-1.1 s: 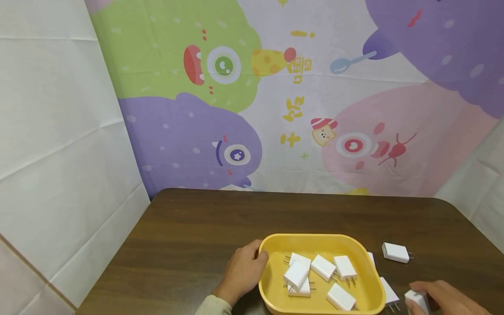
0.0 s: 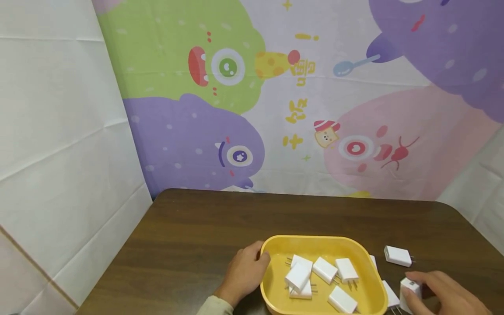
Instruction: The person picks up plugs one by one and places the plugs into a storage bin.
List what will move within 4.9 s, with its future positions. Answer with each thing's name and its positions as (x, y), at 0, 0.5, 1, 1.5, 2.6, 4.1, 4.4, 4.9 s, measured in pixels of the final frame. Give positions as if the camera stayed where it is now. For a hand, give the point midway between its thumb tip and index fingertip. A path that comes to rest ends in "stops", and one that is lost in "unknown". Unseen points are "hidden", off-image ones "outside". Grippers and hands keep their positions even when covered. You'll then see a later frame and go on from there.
white USB charger plug: (409, 292) (400, 285) (386, 277) (373, 272) (345, 277) (337, 264) (335, 262) (331, 252)
right hand: (391, 276) (382, 270) (369, 263) (356, 262) (333, 270) (325, 257) (322, 255) (319, 246)

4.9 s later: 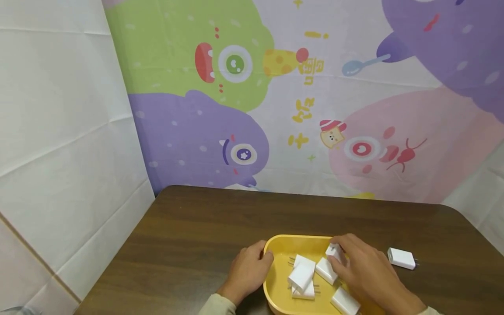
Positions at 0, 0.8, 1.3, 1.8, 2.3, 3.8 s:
right hand: (323, 247) (318, 249) (318, 252) (324, 252) (337, 248) (378, 245)

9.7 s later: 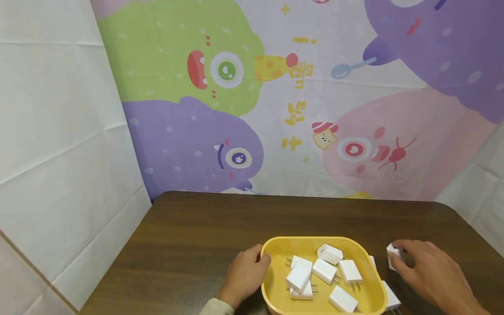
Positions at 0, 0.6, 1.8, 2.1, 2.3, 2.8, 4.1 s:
white USB charger plug: (395, 255) (393, 252) (377, 258) (368, 261) (359, 262) (343, 267) (291, 296)
right hand: (381, 247) (381, 245) (364, 248) (355, 252) (348, 255) (332, 258) (284, 290)

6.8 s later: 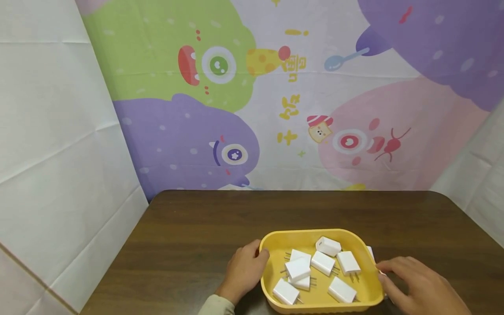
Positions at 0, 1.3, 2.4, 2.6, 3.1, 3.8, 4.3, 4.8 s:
white USB charger plug: (381, 274) (390, 283) stops
right hand: (363, 268) (369, 278) stops

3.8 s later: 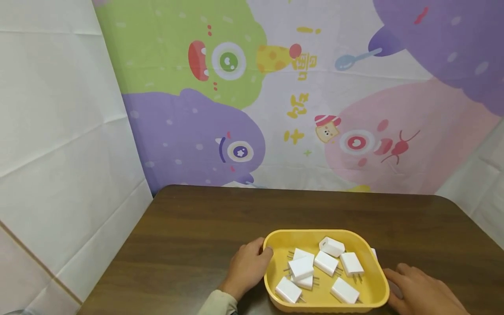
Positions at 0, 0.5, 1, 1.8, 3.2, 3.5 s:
white USB charger plug: (394, 288) (395, 288) (396, 287) (398, 281) (392, 262) (381, 257)
right hand: (368, 281) (369, 281) (370, 280) (379, 274) (378, 254) (366, 250)

